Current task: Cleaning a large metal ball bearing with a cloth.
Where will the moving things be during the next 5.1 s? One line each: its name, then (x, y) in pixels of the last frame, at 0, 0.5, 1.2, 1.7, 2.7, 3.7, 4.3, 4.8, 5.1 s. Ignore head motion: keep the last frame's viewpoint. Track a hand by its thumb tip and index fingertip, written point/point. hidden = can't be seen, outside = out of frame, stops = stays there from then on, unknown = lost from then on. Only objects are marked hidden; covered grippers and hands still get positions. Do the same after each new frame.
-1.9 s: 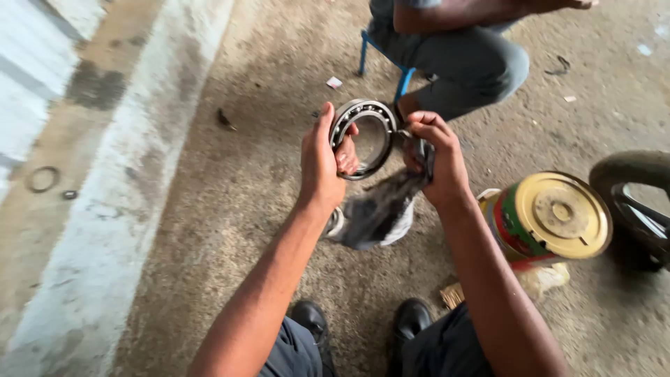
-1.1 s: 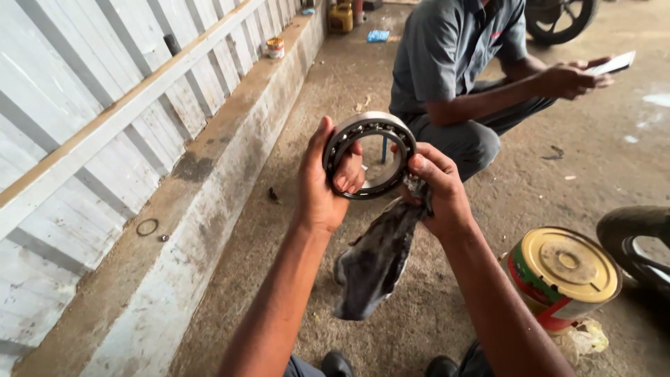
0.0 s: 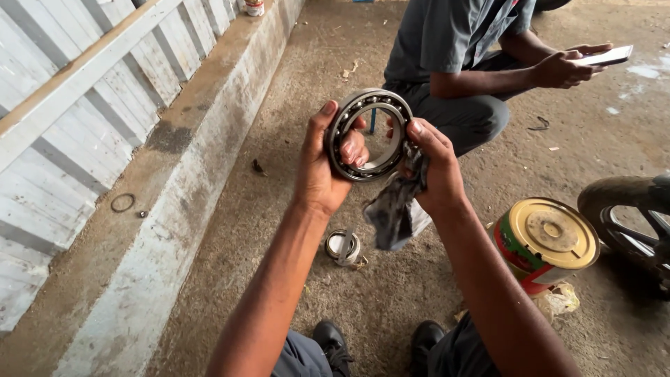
large metal ball bearing: (370, 135) (376, 140) (363, 143) (272, 185) outside outside outside outside outside
dirty grey cloth: (398, 207) (376, 222) (398, 240) (334, 290) outside outside outside outside outside
left hand: (326, 108)/(354, 127) (345, 123)/(371, 128) (373, 197)/(379, 168) (199, 212)/(220, 175) unknown
right hand: (416, 125)/(393, 124) (417, 125)/(397, 127) (399, 158)/(383, 160) (320, 190)/(298, 179) outside outside outside outside outside

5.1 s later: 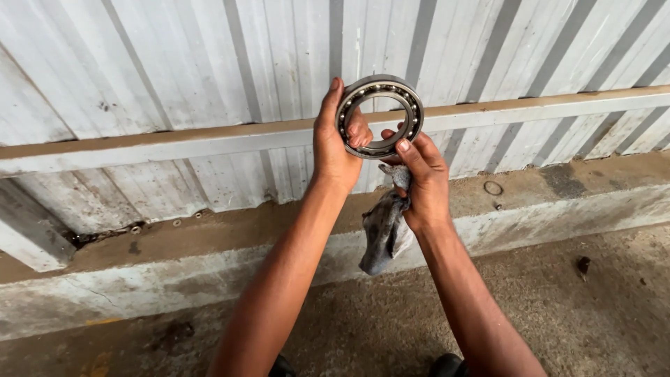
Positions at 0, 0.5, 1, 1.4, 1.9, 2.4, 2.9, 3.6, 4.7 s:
large metal ball bearing: (380, 117) (362, 128) (368, 211) (356, 201) (331, 181) (374, 190) (365, 225) (371, 204) (327, 227)
dirty grey cloth: (385, 226) (392, 236) (404, 220) (389, 213) (363, 191) (410, 178) (405, 192) (394, 240) (351, 266)
left hand: (333, 82)/(348, 107) (313, 104)/(338, 116) (390, 177)/(398, 175) (363, 169)/(363, 170) (333, 154)/(336, 154) (397, 185)/(395, 181) (388, 196)/(382, 195) (355, 165)/(351, 195) (294, 211)/(310, 227)
right hand: (403, 143)/(399, 131) (399, 142)/(386, 142) (459, 143)/(430, 141) (409, 162)/(386, 163) (390, 200)/(380, 201) (439, 169)/(427, 165) (434, 160)/(433, 151) (404, 185)/(394, 188) (345, 203)/(340, 207)

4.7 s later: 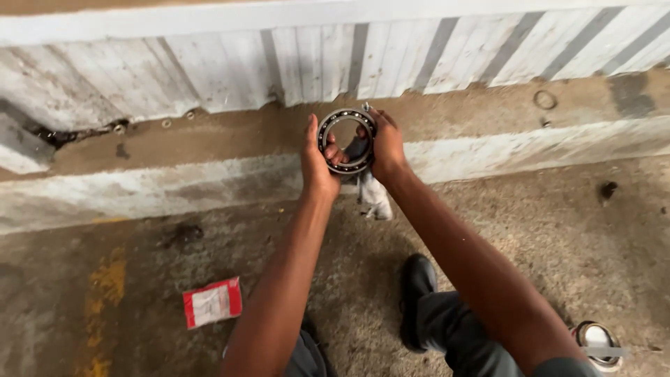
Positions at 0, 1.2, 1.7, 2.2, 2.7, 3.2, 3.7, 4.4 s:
large metal ball bearing: (348, 141) (352, 127) (357, 157) (370, 173) (369, 174) (339, 157) (338, 152) (374, 173)
dirty grey cloth: (372, 188) (366, 179) (378, 199) (371, 235) (380, 220) (349, 163) (356, 207) (381, 226)
left hand: (309, 118)/(328, 141) (327, 93)/(333, 120) (332, 126)/(340, 147) (345, 138)/(353, 163) (343, 143)/(352, 168) (309, 133)/(321, 148) (307, 123)/(321, 147) (348, 143)/(355, 161)
right hand: (373, 110)/(366, 116) (376, 98)/(368, 101) (381, 129)/(375, 131) (403, 144)/(395, 149) (399, 143)/(392, 144) (355, 122)/(349, 125) (359, 119)/(352, 125) (399, 139)/(393, 141)

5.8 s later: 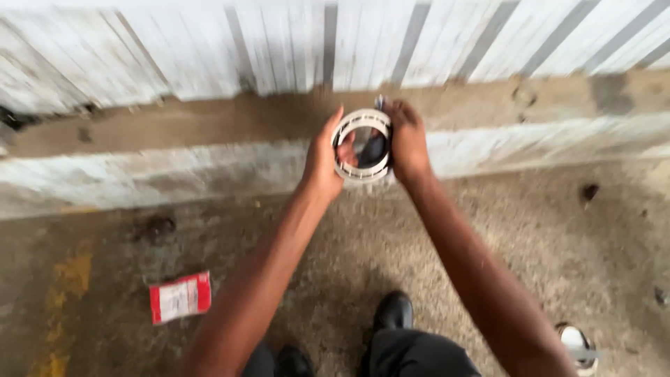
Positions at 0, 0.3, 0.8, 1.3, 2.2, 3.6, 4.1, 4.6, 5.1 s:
large metal ball bearing: (363, 146) (368, 143) (354, 128) (358, 134) (356, 140) (343, 128) (350, 128) (355, 133) (354, 138)
dirty grey cloth: (375, 152) (386, 201) (439, 143) (376, 190) (363, 190) (382, 166) (370, 187) (381, 193) (371, 190)
left hand: (337, 110)/(346, 137) (340, 102)/(347, 136) (324, 94)/(336, 120) (340, 100)/(349, 128) (336, 107)/(344, 138) (306, 91)/(327, 120) (318, 94)/(338, 127) (330, 99)/(345, 129) (334, 100)/(345, 132)
right hand: (387, 104)/(380, 112) (408, 102)/(397, 104) (384, 101)/(382, 100) (371, 110)/(378, 103) (366, 114)/(367, 117) (399, 101)/(400, 94) (381, 108)/(383, 109) (372, 114)/(371, 110) (368, 115)/(369, 112)

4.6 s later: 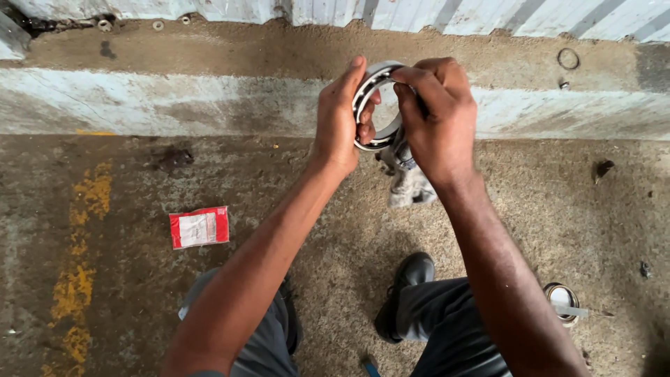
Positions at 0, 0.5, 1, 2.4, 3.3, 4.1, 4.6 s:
large metal ball bearing: (381, 106) (377, 110) (380, 113) (376, 119) (379, 114) (380, 121) (379, 107)
dirty grey cloth: (406, 176) (392, 170) (413, 167) (397, 182) (394, 177) (393, 178) (413, 150)
left hand: (356, 63)/(370, 100) (357, 62)/(367, 102) (359, 65)/(364, 98) (359, 74)/(371, 107) (362, 78)/(371, 112) (361, 80)/(372, 114) (342, 57)/(361, 94)
right hand: (403, 84)/(402, 78) (394, 84)/(395, 79) (418, 78)/(414, 80) (389, 91)/(389, 91) (397, 91)/(393, 91) (396, 92)/(395, 93) (441, 72)/(438, 54)

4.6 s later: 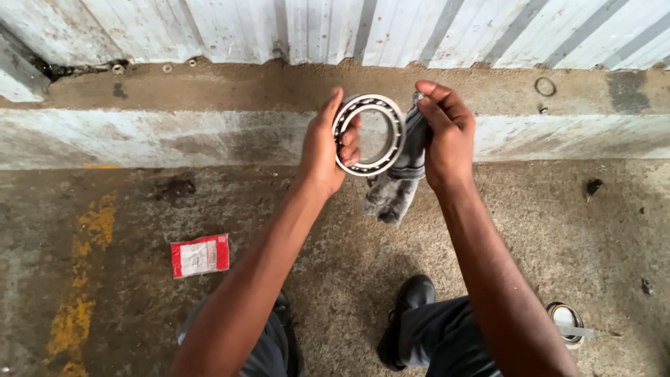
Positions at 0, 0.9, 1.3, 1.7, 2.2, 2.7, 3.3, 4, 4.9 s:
large metal ball bearing: (370, 135) (380, 128) (375, 132) (372, 135) (369, 139) (374, 142) (372, 149) (373, 147) (373, 135)
dirty grey cloth: (403, 173) (421, 142) (409, 132) (396, 198) (402, 201) (407, 205) (395, 207) (386, 198) (397, 183)
left hand: (335, 92)/(353, 124) (337, 95)/(365, 131) (343, 95)/(367, 131) (346, 98)/(367, 133) (348, 100)/(365, 132) (353, 102)/(370, 133) (357, 107)/(365, 143) (356, 107)/(359, 138) (346, 95)/(369, 133)
right hand: (425, 103)/(421, 87) (443, 94)/(442, 89) (391, 111)/(394, 104) (387, 113)/(386, 107) (384, 118)/(382, 111) (385, 116)/(386, 114) (385, 123)/(382, 121) (389, 118)/(391, 117) (397, 117)/(396, 114)

